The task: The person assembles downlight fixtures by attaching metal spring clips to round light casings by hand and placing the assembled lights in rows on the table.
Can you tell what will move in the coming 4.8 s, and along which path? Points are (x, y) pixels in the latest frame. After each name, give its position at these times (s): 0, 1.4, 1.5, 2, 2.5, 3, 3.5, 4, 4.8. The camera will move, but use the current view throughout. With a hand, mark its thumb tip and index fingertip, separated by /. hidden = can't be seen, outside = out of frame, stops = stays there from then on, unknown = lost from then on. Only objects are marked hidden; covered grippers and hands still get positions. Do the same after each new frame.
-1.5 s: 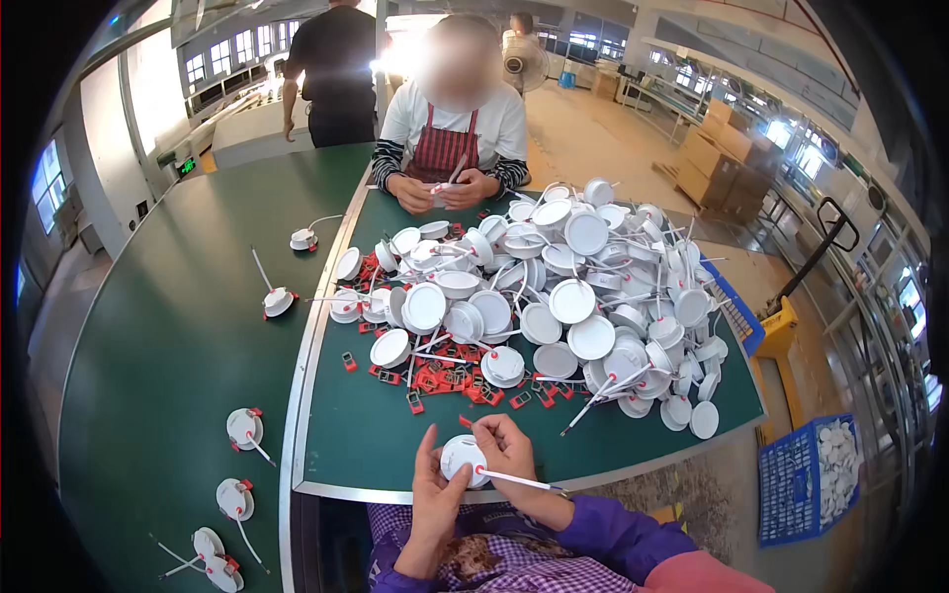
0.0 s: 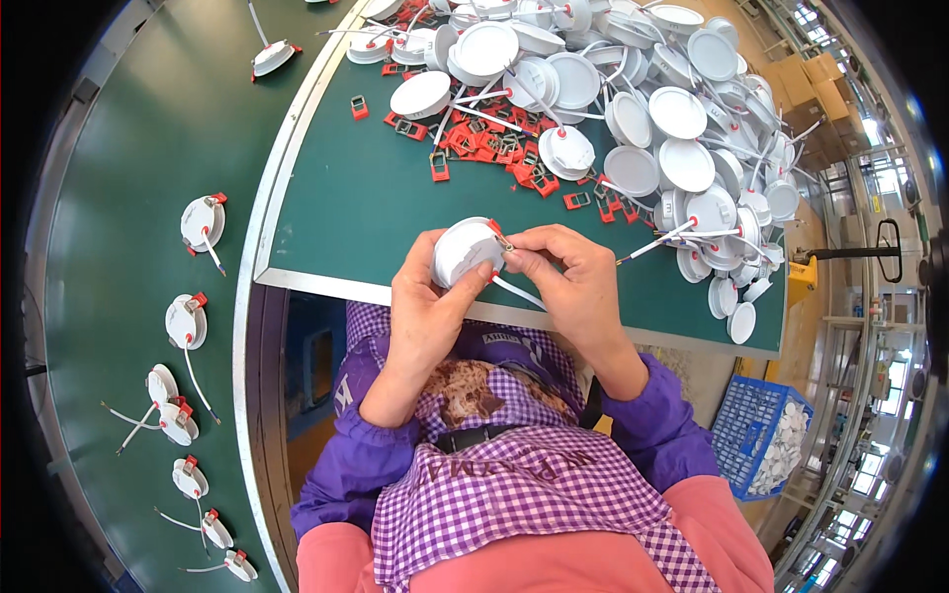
white round downlight with cable: (467, 254) (436, 259) (434, 268) (442, 243) (442, 230) (436, 224) (439, 226) (232, 216) (177, 241)
white round downlight with cable: (566, 151) (566, 151) (566, 151) (566, 151) (566, 151) (566, 151) (566, 151) (547, 133) (438, 226)
red metal spring clip: (498, 233) (393, 242) (395, 244) (403, 253) (411, 262) (412, 260) hidden hidden hidden
red metal spring clip: (577, 200) (572, 196) (573, 195) (507, 222) (483, 224) (481, 220) (481, 232) (257, 197) hidden
left hand: (489, 265)/(472, 235) (422, 258)/(407, 229) (411, 262)/(398, 234) (432, 247)/(425, 230) (455, 244)/(440, 221) (452, 248)/(438, 225) (445, 273)/(434, 235) (225, 219)/(216, 210) (454, 235)/(445, 198)
right hand: (511, 256)/(510, 243) (591, 204)/(586, 197) (587, 203)/(584, 199) (525, 232)/(528, 229) (498, 240)/(494, 231) (485, 242)/(486, 235) (478, 258)/(491, 224) (554, 150)/(558, 136) (433, 201)/(441, 192)

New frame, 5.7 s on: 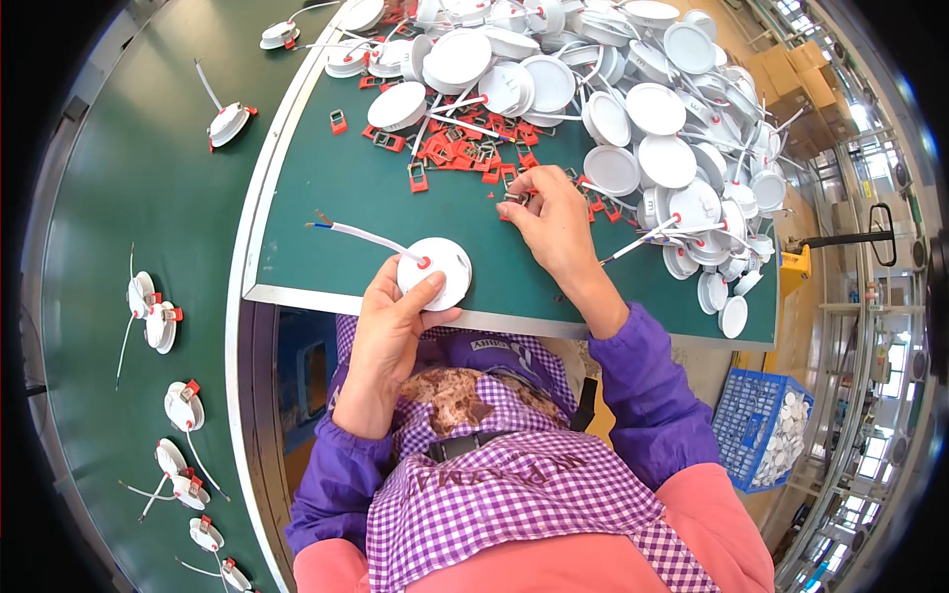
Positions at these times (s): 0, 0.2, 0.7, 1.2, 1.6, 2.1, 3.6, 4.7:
red metal spring clip: (513, 202) (499, 222) (481, 258) (486, 274) (486, 273) (486, 263) (468, 259) hidden
right hand: (503, 216)/(517, 195) (500, 214)/(511, 207) (486, 259)/(482, 254) (487, 278)/(482, 278) (486, 274)/(481, 282) (497, 267)/(489, 269) (467, 284)/(471, 249) (470, 240)/(473, 234)

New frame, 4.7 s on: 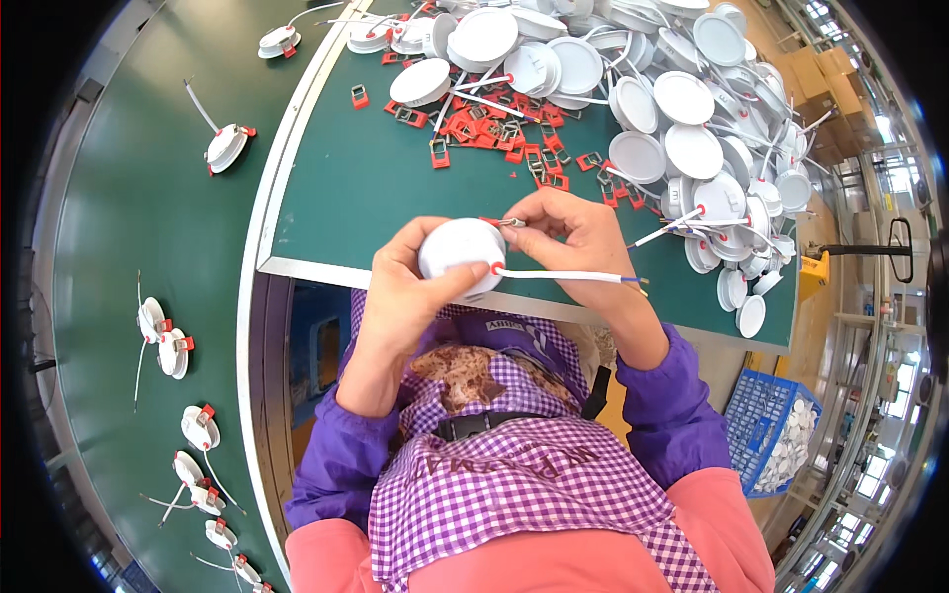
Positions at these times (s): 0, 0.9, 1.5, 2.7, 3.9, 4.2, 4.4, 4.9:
white round downlight with cable: (463, 256) (477, 243) (480, 243) (482, 248) (207, 224) (214, 240) stops
white round downlight with cable: (421, 82) (421, 82) (421, 82) (421, 82) (421, 82) (421, 82) (428, 76) (443, 184)
red metal spring clip: (503, 222) (507, 212) (506, 220) (514, 224) (217, 200) hidden hidden hidden
red metal spring clip: hidden hidden hidden hidden (545, 181) (554, 181) (550, 181) (527, 174)
left hand: (482, 267)/(465, 234) (499, 257)/(484, 234) (502, 258)/(486, 234) (503, 265)/(493, 237) (202, 223)/(194, 216) (273, 123)/(250, 87) (423, 101)/(424, 56) (437, 186)/(432, 170)
right hand: (508, 232)/(512, 225) (527, 228)/(525, 216) (523, 240)/(517, 227) (519, 247)/(522, 214) (552, 184)/(558, 175) (562, 187)/(559, 174) (559, 195)/(554, 177) (544, 175)/(543, 170)

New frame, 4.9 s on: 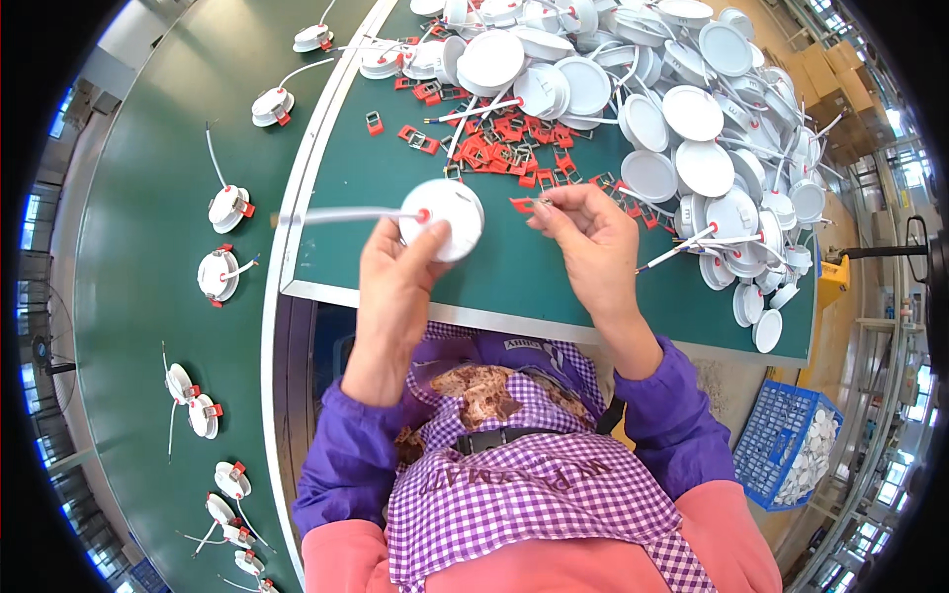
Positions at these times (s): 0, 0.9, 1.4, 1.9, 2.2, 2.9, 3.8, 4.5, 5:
white round downlight with cable: (442, 219) (476, 266) (481, 314) (455, 302) (459, 295) (505, 296) (506, 278) (505, 272) (507, 265)
red metal spring clip: (525, 205) (504, 245) (525, 291) (498, 317) (479, 334) hidden hidden hidden hidden
red metal spring clip: hidden (557, 214) (557, 214) (557, 214) (565, 211) (585, 230) (527, 256) (530, 246) (526, 247)
left hand: (436, 222)/(432, 204) (492, 276)/(473, 264) (490, 332)/(485, 299) (463, 324)/(441, 290) (441, 302)/(440, 273) (514, 308)/(502, 279) (523, 285)/(508, 261) (522, 280)/(508, 258) (526, 275)/(512, 256)
right hand: (542, 206)/(542, 200) (519, 265)/(517, 254) (525, 321)/(528, 265) (554, 247)/(556, 217) (556, 226)/(569, 203) (589, 232)/(583, 217) (547, 273)/(542, 262) (558, 271)/(549, 252) (558, 271)/(546, 252)

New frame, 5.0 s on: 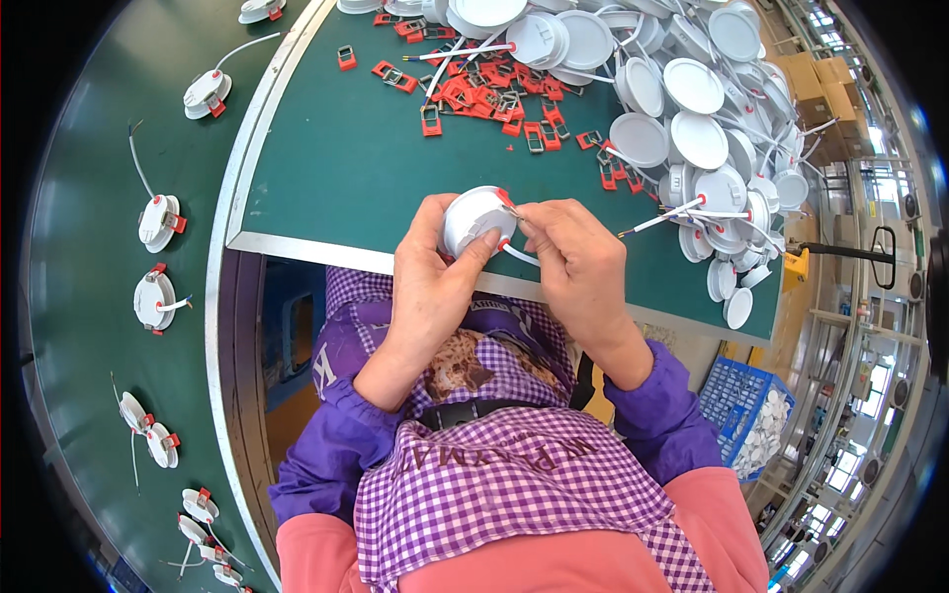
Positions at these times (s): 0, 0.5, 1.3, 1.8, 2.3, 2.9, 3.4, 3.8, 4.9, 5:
white round downlight with cable: (479, 222) (481, 218) (476, 223) (298, 172) (167, 227) stops
red metal spring clip: (507, 202) (509, 198) (507, 195) (319, 130) (180, 195) stops
left hand: (498, 236)/(482, 212) (498, 229)/(482, 205) (488, 243)/(479, 215) (299, 177)/(286, 154) (142, 225)/(120, 218) (428, 156)/(419, 115) (440, 116)/(453, 92) (408, 94)/(394, 59) (434, 96)/(469, 55) (435, 85)/(469, 56)
right hand: (537, 233)/(525, 210) (530, 228)/(523, 209) (515, 224)/(522, 178) (556, 172)/(563, 145) (553, 9)/outside (511, 38)/(530, 15) (488, 138)/(501, 98) (452, 182)/(448, 147) (534, 206)/(542, 174) (496, 220)/(504, 181)

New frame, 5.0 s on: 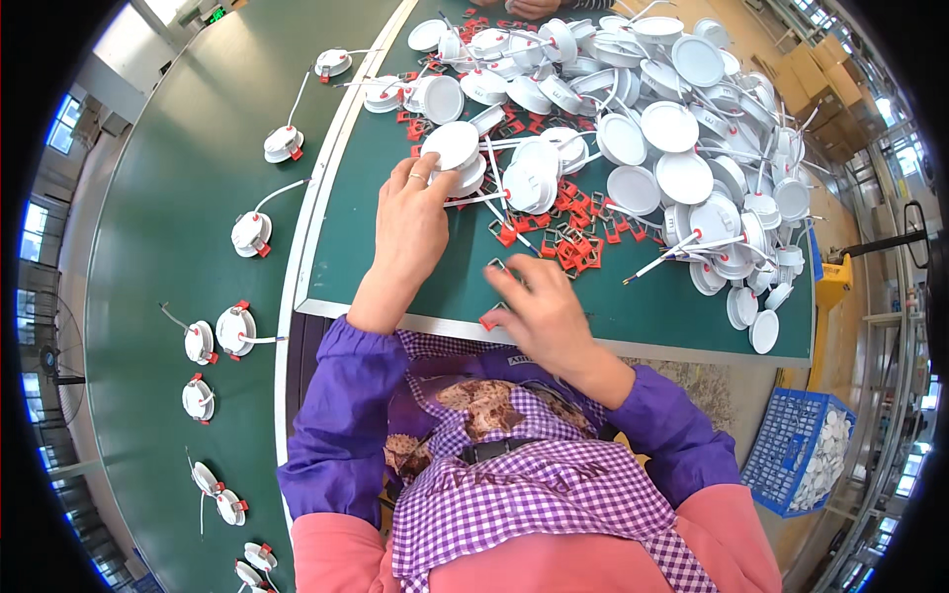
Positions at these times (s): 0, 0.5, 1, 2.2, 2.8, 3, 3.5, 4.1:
white round downlight with cable: (449, 147) (456, 132) (328, 158) (459, 281) (451, 274) (452, 270) (457, 268) (456, 286)
red metal spring clip: (492, 317) (516, 298) (538, 280) (518, 257) (484, 254) (481, 256) (487, 248) (493, 274)
left hand: (431, 202)/(452, 170) (448, 179)/(457, 151) (344, 156)/(328, 148) (463, 284)/(452, 263) (467, 280)/(445, 257) (467, 277)/(446, 261) (472, 275)/(453, 258) (469, 301)/(454, 267)
right hand: (500, 310)/(500, 277) (529, 285)/(531, 264) (550, 292)/(556, 271) (532, 270)/(532, 263) (499, 277)/(497, 261) (494, 275)/(492, 264) (494, 269)/(496, 259) (493, 295)/(501, 250)

